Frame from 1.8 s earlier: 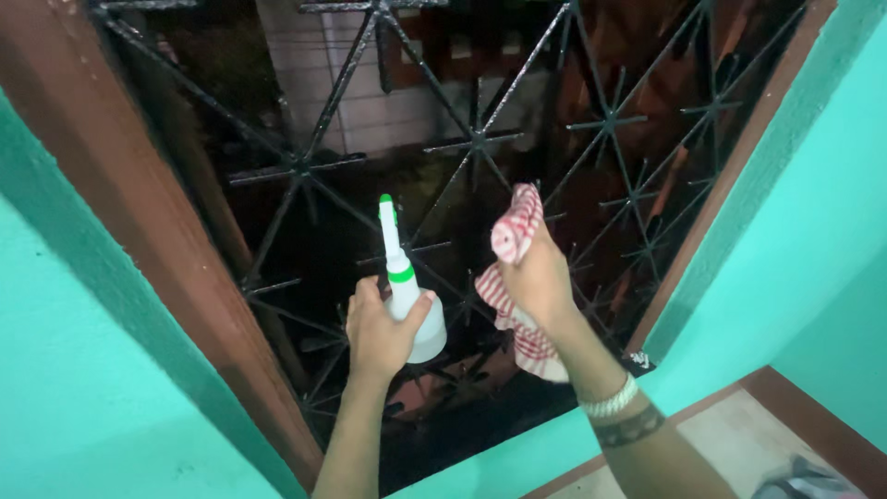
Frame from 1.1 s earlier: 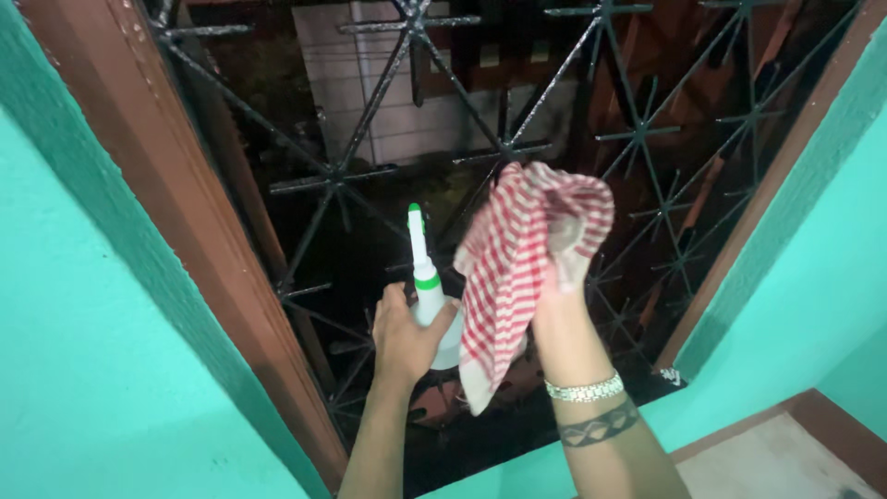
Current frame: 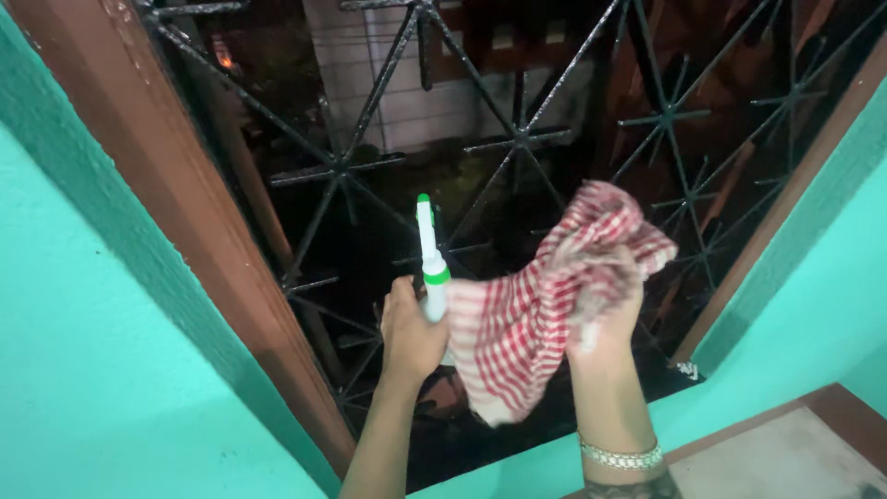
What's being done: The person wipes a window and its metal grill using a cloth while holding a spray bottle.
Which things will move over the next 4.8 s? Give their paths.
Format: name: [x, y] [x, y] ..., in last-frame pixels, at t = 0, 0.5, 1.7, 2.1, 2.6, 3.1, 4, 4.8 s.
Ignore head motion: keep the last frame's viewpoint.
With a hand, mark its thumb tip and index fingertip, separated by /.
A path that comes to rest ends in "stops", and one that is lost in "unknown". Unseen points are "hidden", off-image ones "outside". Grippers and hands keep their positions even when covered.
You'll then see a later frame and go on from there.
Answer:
red and white checked cloth: [547, 298] [515, 244] [512, 241] [553, 285] [536, 278] [550, 305] [547, 305] [538, 304]
left hand: [450, 310]/[419, 281] [470, 304]/[424, 283] [468, 303]/[420, 282] [467, 299]/[420, 279] stops
right hand: [594, 256]/[592, 247] [495, 222]/[502, 204] [496, 228]/[502, 203] [537, 280]/[544, 259] [532, 284]/[536, 243] [555, 275]/[556, 244] [546, 271]/[544, 241] [533, 280]/[528, 235]

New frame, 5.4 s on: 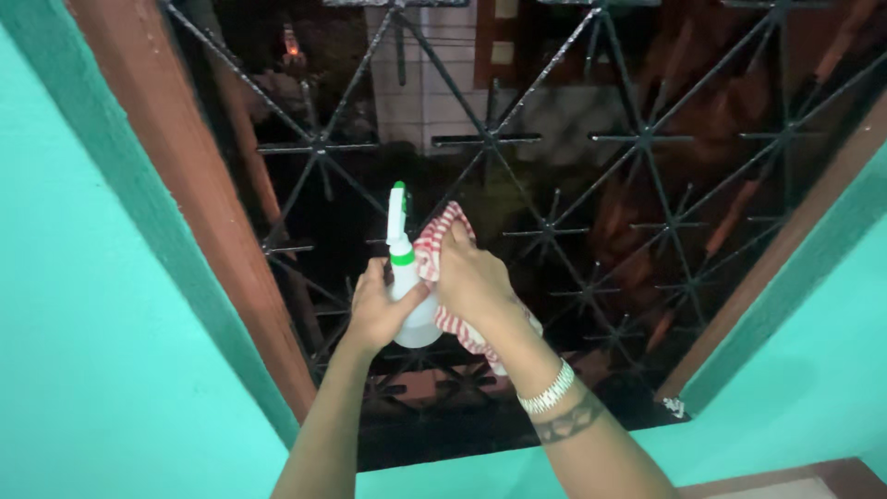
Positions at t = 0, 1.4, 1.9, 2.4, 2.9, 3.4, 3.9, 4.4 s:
white spray bottle with green collar: [406, 277] [393, 229] [408, 277] stops
red and white checked cloth: [441, 270] [424, 278] [448, 319] [450, 267] [436, 306] [456, 281] [440, 272] [450, 320]
left hand: [426, 290]/[392, 266] [381, 256]/[404, 259] [422, 292]/[396, 262] stops
right hand: [447, 281]/[453, 237] [453, 231]/[446, 210] [431, 274]/[425, 246] [465, 277]/[456, 234] [426, 275]/[422, 252] [458, 235]/[454, 215] [450, 289]/[444, 248] [432, 273]/[431, 230]

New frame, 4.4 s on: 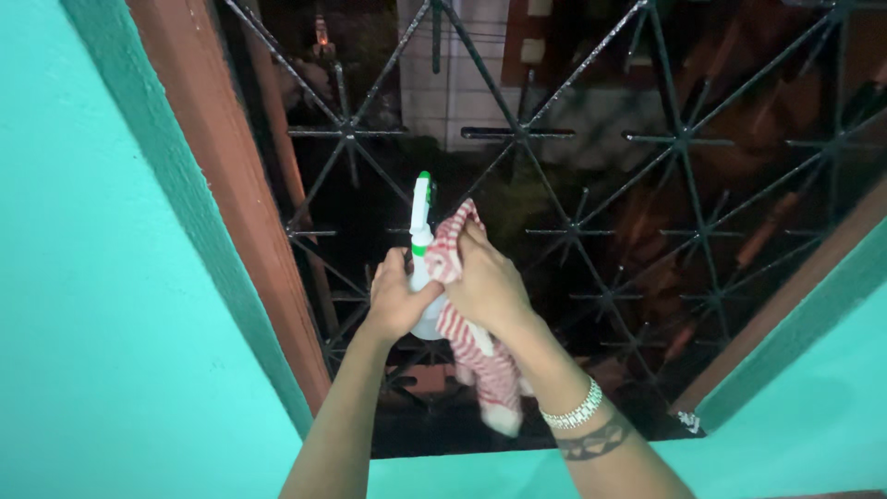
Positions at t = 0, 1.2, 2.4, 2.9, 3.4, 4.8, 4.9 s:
red and white checked cloth: [464, 316] [471, 256] [531, 270] [565, 314] [516, 238] [542, 236] [541, 245]
right hand: [448, 267]/[450, 224] [488, 278]/[489, 230] [525, 267]/[536, 231] [563, 271]/[559, 261] [511, 227]/[523, 190] [509, 243]/[564, 209] [520, 253]/[556, 209]

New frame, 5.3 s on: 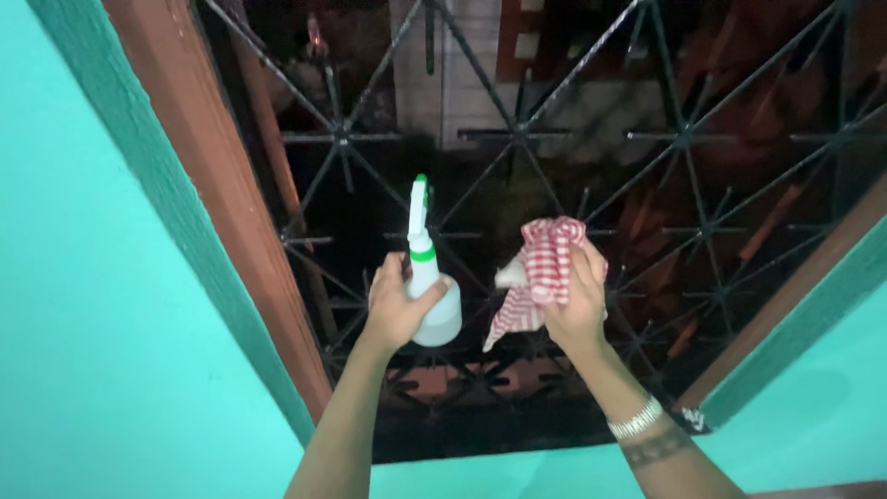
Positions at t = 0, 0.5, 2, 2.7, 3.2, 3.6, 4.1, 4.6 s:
red and white checked cloth: [541, 274] [555, 241] [594, 358] [576, 226] [572, 259] [580, 264] [537, 254] [587, 266]
right hand: [534, 279]/[552, 246] [539, 234]/[541, 201] [616, 324]/[609, 304] [529, 239]/[544, 216] [564, 264]/[563, 243] [555, 266]/[591, 237] [535, 260]/[534, 245] [593, 233]/[598, 234]

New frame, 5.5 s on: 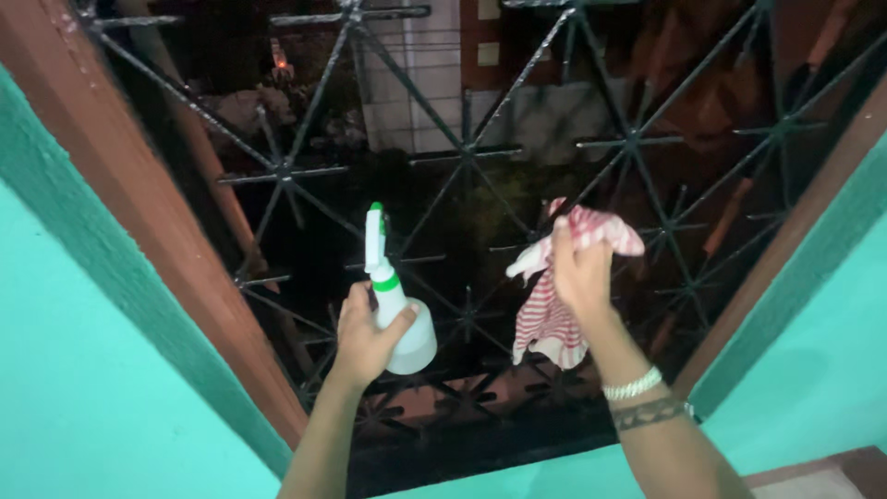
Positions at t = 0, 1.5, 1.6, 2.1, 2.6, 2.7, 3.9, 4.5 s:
red and white checked cloth: [557, 280] [548, 308] [546, 311] [563, 311] [520, 365] [511, 358] [472, 310] [479, 317]
right hand: [561, 222]/[554, 239] [582, 232]/[569, 234] [566, 261]/[566, 253] [582, 233]/[571, 227] [557, 304]/[545, 288] [537, 303]/[527, 288] [517, 266]/[503, 240] [506, 287]/[496, 258]

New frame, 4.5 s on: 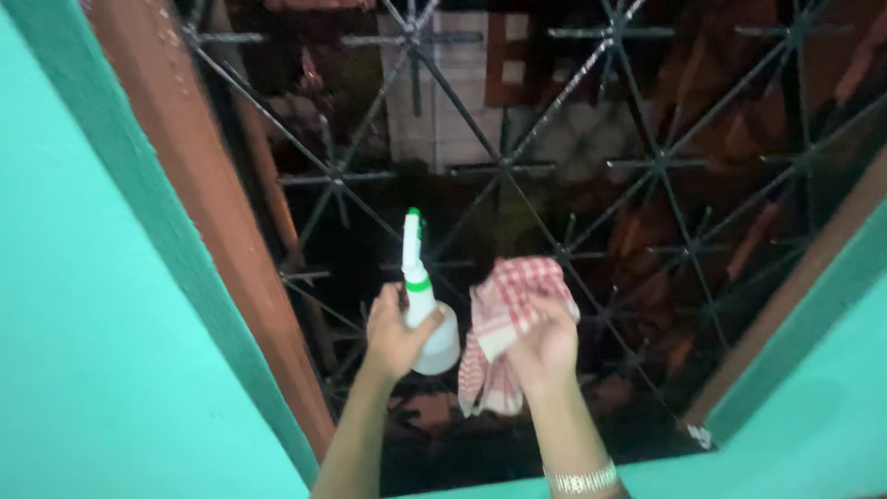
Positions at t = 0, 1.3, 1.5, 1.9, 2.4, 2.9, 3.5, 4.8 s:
red and white checked cloth: [506, 322] [505, 329] [498, 327] [516, 343] [510, 334] [500, 332] [585, 349] [596, 297]
right hand: [534, 295]/[525, 266] [531, 303]/[520, 276] [526, 289]/[513, 267] [551, 303]/[534, 272] [550, 299]/[529, 268] [535, 292]/[525, 267] [597, 314]/[597, 304] [579, 277]/[584, 250]

